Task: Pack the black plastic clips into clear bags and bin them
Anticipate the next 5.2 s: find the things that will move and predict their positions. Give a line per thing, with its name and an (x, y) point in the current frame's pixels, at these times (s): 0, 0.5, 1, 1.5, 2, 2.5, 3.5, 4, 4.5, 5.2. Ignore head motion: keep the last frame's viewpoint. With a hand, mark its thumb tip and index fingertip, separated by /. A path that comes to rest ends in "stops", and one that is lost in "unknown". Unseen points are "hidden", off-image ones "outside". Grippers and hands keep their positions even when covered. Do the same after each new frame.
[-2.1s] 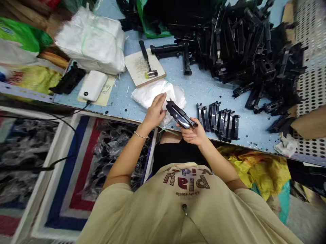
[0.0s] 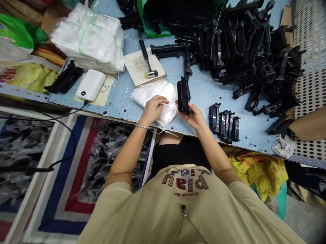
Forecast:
black plastic clip: (183, 95) (178, 95) (174, 111) (187, 112) (148, 156) hidden hidden hidden hidden hidden
black plastic clip: (214, 118) (214, 118) (214, 118) (214, 118) (217, 115) (200, 116) (192, 110) (190, 114) (186, 114) (187, 114)
clear plastic bag: (166, 105) (165, 106) (168, 105) (184, 106) (149, 154) hidden hidden hidden hidden hidden
clear plastic bag: hidden hidden hidden hidden hidden hidden (168, 102) (168, 106) (168, 105) (183, 110)
left hand: (161, 107)/(168, 105) (165, 103)/(166, 101) (158, 105)/(163, 95) (175, 130)/(185, 122) (153, 149)/(155, 140) (164, 138)/(163, 138) (172, 106)/(170, 105) (170, 105)/(169, 107) (160, 101)/(160, 101) (179, 133)/(192, 123)
right hand: (187, 102)/(182, 102) (181, 100)/(178, 103) (181, 110)/(169, 116) (194, 114)/(185, 121) (200, 118)/(201, 109) (202, 123)/(195, 124) (197, 114)/(191, 119) (196, 115)/(184, 123) (191, 115)/(182, 120) (187, 120)/(183, 123)

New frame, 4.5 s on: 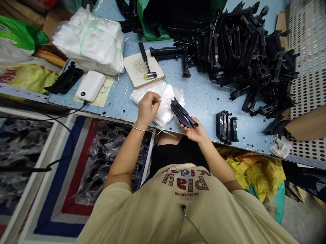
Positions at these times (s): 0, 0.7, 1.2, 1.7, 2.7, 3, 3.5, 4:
black plastic clip: (183, 114) (182, 113) (148, 152) hidden hidden hidden hidden hidden
black plastic clip: (222, 126) (222, 126) (222, 118) (203, 118) (179, 112) (181, 107) (145, 153) hidden
black plastic clip: (232, 129) (232, 129) (232, 129) (232, 129) (232, 129) (232, 129) (230, 122) (228, 123)
clear plastic bag: (166, 105) (181, 110) (147, 152) hidden hidden hidden hidden hidden
clear plastic bag: hidden hidden hidden hidden (170, 104) (180, 104) (143, 153) hidden
left hand: (158, 102)/(158, 102) (176, 133)/(189, 123) (151, 152)/(152, 147) unknown
right hand: (189, 116)/(180, 121) (184, 120)/(181, 124) (211, 120)/(214, 112) (202, 126)/(200, 121) (184, 116)/(178, 118) (186, 114)/(183, 117) (220, 125)/(225, 118) (223, 133)/(224, 130)

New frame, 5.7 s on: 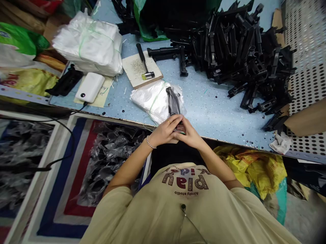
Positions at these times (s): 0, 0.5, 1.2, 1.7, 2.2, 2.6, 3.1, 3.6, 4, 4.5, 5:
black plastic clip: (183, 62) (183, 62) (180, 101) (198, 118) (198, 115) (205, 111) (209, 111) (214, 110) stops
black plastic clip: hidden hidden hidden hidden hidden (231, 104) (201, 120) (195, 124) (198, 121) (196, 121) (193, 114)
right hand: (174, 132)/(174, 118) (183, 88)/(184, 84) (184, 133)/(184, 119) (208, 111)/(203, 116) (231, 98)/(228, 105) (238, 116)/(231, 120) (215, 108)/(211, 116) (208, 119)/(216, 119) (213, 108)/(212, 116) (208, 112)/(211, 114) (192, 140)/(197, 135)

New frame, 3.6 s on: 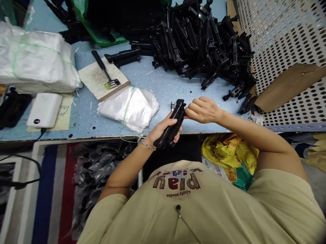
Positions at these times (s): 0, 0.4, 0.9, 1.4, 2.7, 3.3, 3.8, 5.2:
black plastic clip: (172, 124) (173, 121) (172, 121) (169, 115) (180, 114) (186, 118) (182, 117) (206, 112)
black plastic clip: hidden hidden hidden hidden (203, 106) (175, 117) (155, 114) hidden
black plastic clip: hidden hidden hidden hidden (211, 87) (211, 87) (211, 87) (170, 115)
left hand: (178, 120)/(184, 111) (179, 120)/(170, 100) (179, 120)/(173, 101) (172, 111)/(172, 100) (195, 105)/(195, 107) (179, 106)/(179, 110) (164, 112)/(151, 103) (169, 108)/(167, 103)
right hand: (181, 118)/(191, 115) (180, 106)/(185, 113) (178, 111)/(185, 111) (172, 141)/(178, 133) (200, 122)/(200, 119) (186, 115)/(187, 116) (182, 114)/(180, 115) (175, 134)/(179, 134)

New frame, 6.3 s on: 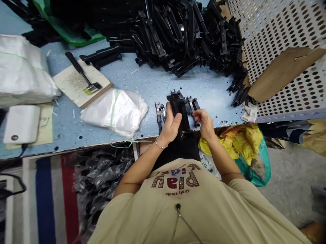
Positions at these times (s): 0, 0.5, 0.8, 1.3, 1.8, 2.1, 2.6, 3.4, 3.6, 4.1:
black plastic clip: (179, 113) (161, 118) (157, 115) (155, 115) (142, 106) (115, 91) (120, 89) (112, 86) (118, 85) (118, 87)
clear plastic bag: hidden hidden hidden hidden (130, 110) (125, 114) stops
right hand: (200, 116)/(190, 116) (174, 122)/(178, 125) (172, 127)/(176, 135) (172, 121)/(176, 112) (155, 121)/(155, 117) (135, 99)/(135, 105) (138, 98)/(139, 102) (131, 89)/(132, 96) (134, 89)/(136, 95) (139, 97)/(138, 103)

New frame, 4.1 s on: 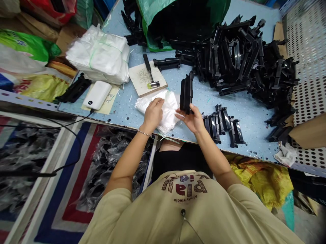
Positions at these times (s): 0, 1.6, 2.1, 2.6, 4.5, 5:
black plastic clip: (214, 127) (214, 127) (214, 127) (214, 127) (191, 125) (199, 113)
black plastic clip: (207, 125) (197, 125) (199, 119) (187, 92) hidden hidden
right hand: (189, 103)/(184, 107) (199, 138)/(200, 126) (200, 132)/(200, 129) (192, 101)/(186, 105) (204, 122)/(199, 119) (202, 127)/(199, 123)

